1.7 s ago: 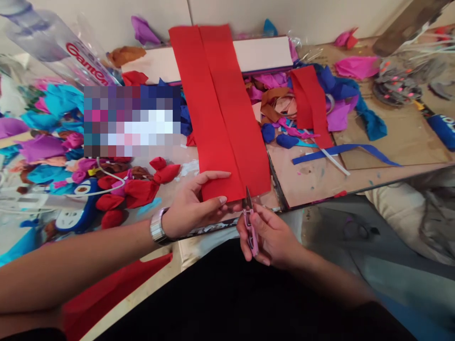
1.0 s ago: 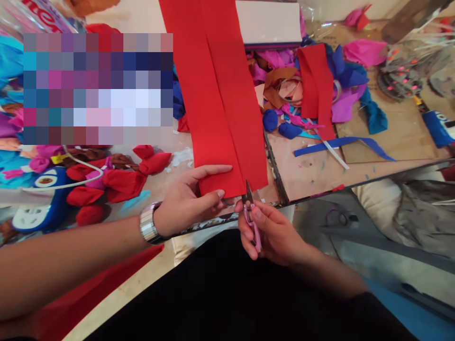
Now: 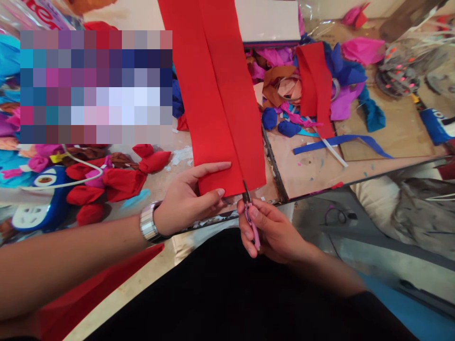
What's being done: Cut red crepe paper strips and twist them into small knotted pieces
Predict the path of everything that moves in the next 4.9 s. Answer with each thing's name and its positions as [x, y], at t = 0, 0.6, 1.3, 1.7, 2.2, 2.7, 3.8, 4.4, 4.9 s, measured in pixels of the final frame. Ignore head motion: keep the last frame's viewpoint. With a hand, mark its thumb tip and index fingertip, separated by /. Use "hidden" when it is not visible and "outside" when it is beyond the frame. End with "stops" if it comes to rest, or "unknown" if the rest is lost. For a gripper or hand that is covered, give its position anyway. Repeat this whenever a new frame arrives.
long folded red crepe paper sheet: [215, 91] [217, 89] [223, 94] [224, 96] [224, 96] [227, 98] [229, 103] [230, 110] [230, 111]
small pink-handled scissors: [251, 214] [250, 223] [254, 219] [254, 216] [255, 220] [254, 223] [257, 225] [258, 212] [258, 210]
left hand: [229, 190]/[231, 166] [229, 191]/[228, 162] [232, 204]/[232, 172] [233, 206]/[234, 173] [234, 208]/[234, 174] [234, 209]/[234, 171] [234, 217]/[232, 168] [239, 229]/[241, 171] [241, 230]/[241, 171]
right hand: [248, 206]/[239, 212] [251, 211]/[234, 219] [256, 204]/[246, 223] [255, 204]/[242, 218] [254, 205]/[243, 218] [258, 204]/[244, 227] [260, 224]/[247, 232] [260, 207]/[251, 232] [259, 208]/[254, 238]

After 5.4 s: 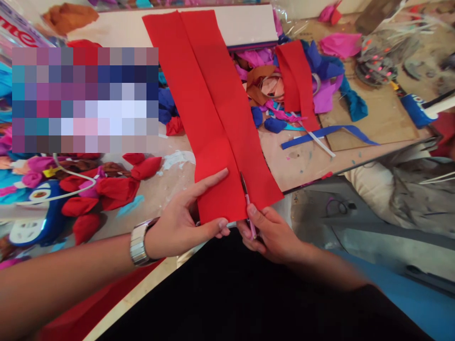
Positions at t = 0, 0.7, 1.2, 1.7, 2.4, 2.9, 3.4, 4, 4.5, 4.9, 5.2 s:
long folded red crepe paper sheet: [212, 112] [210, 123] [211, 123] [209, 119] [209, 119] [210, 122] [210, 121] [209, 120] [212, 126] stops
left hand: [231, 226]/[230, 171] [224, 199]/[221, 167] [223, 200]/[218, 164] [220, 197]/[214, 160] [220, 197]/[213, 160] [224, 199]/[217, 162] [222, 198]/[214, 160] [222, 198]/[215, 160] [225, 205]/[220, 165] stops
right hand: [248, 203]/[247, 231] [246, 211]/[244, 227] [249, 209]/[247, 226] [249, 210]/[252, 234] [248, 210]/[250, 232] [249, 210]/[245, 224] [252, 212]/[243, 219] [250, 212]/[242, 221] [249, 207]/[245, 221] stops

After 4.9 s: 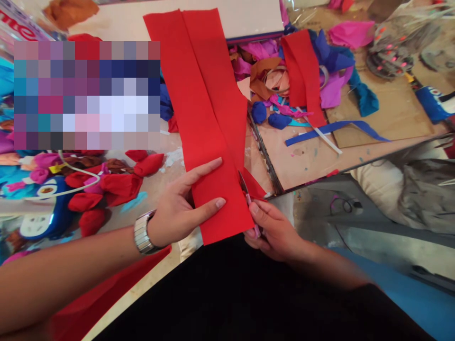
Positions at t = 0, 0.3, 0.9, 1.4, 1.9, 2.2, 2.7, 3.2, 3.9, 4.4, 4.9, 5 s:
long folded red crepe paper sheet: [213, 122] [213, 121] [215, 116] [218, 119] [222, 129] [221, 128] [221, 129] [220, 129] [222, 135] [222, 138] [225, 147] [225, 148]
left hand: [227, 203]/[222, 161] [226, 202]/[221, 161] [221, 195]/[214, 154] [224, 198]/[216, 155] [229, 207]/[223, 159] [227, 205]/[222, 158] [227, 207]/[222, 160] [228, 208]/[223, 160] [227, 213]/[226, 164] [222, 202]/[221, 160] [227, 201]/[223, 163] [227, 202]/[223, 164]
right hand: [249, 202]/[246, 219] [249, 202]/[247, 219] [252, 207]/[247, 217] [253, 207]/[249, 217] [250, 201]/[246, 215] [249, 201]/[240, 211] [249, 200]/[242, 212] [249, 201]/[246, 215] [247, 194]/[236, 200] [245, 198]/[239, 208] stops

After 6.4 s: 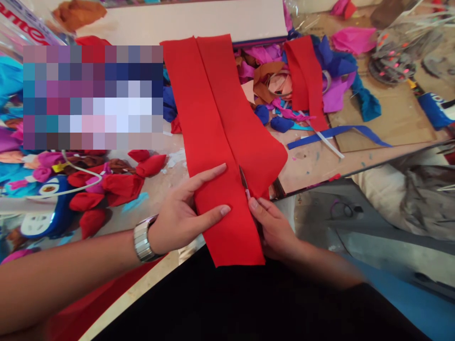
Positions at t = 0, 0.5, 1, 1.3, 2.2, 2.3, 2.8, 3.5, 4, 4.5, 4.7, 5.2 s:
long folded red crepe paper sheet: [228, 155] [225, 152] [229, 162] [228, 162] [227, 161] [227, 161] [227, 167] [234, 173] [233, 180] [233, 182] [235, 179] [232, 178]
small pink-handled scissors: [249, 196] [247, 197] [247, 195] [247, 196] [248, 200] [249, 202] [249, 203] [250, 217] [249, 219] [249, 216] [253, 212] [253, 211]
left hand: [228, 211]/[224, 168] [223, 190]/[223, 166] [229, 207]/[226, 168] [229, 207]/[224, 166] unknown
right hand: [248, 196]/[241, 207] [245, 196]/[245, 212] [247, 195]/[248, 215] [247, 195]/[244, 213] [249, 200]/[247, 218] [249, 204]/[247, 218] [250, 201]/[250, 221] [244, 225]/[237, 205] [236, 232]/[235, 213] [242, 233]/[230, 227] [256, 221]/[235, 219] [258, 209]/[236, 211]

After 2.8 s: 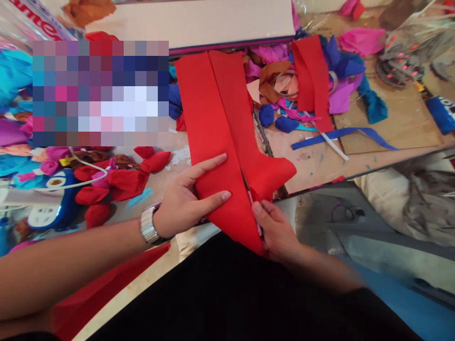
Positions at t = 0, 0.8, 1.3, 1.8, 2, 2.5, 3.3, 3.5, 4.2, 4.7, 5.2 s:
long folded red crepe paper sheet: [232, 165] [239, 171] [238, 178] [238, 180] [240, 178] [237, 176] stops
small pink-handled scissors: [252, 202] [254, 215] [252, 218] [253, 214] [257, 211] [256, 209] [257, 208] [255, 208] [254, 206] [254, 203] [253, 200]
left hand: [230, 195]/[225, 157] [232, 213]/[229, 155] [231, 217]/[230, 159] [233, 218]/[233, 160] [236, 218]/[235, 164] [234, 216]/[230, 161] [235, 213]/[229, 158] [235, 213]/[229, 158] [235, 213]/[228, 158] [236, 218]/[229, 160] [236, 218]/[230, 161]
right hand: [254, 200]/[253, 220] [248, 223]/[241, 204] [240, 230]/[238, 211] [245, 231]/[233, 224] [259, 220]/[238, 217] [262, 208]/[239, 209] [258, 208]/[240, 204] [258, 207]/[238, 204] [256, 205]/[234, 208] [258, 203]/[236, 202] [256, 198]/[236, 194]

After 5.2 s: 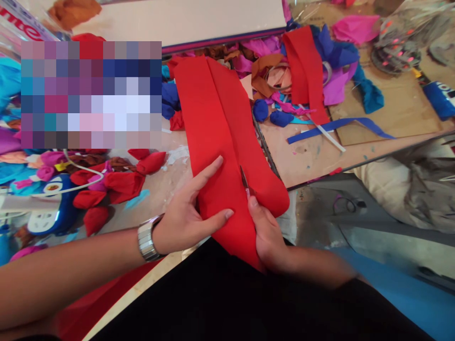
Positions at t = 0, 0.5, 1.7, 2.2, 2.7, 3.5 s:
small pink-handled scissors: [249, 196] [249, 195] [249, 199] [249, 198] [248, 198] [251, 210]
left hand: [233, 215]/[224, 158] [233, 217]/[224, 159] [233, 199]/[227, 156] [233, 200]/[225, 155] [232, 201]/[225, 155] [232, 206]/[222, 149]
right hand: [251, 193]/[233, 190] [250, 192]/[227, 192] [251, 201]/[233, 194] [251, 201]/[234, 192] [250, 199]/[232, 188] [252, 206]/[231, 205]

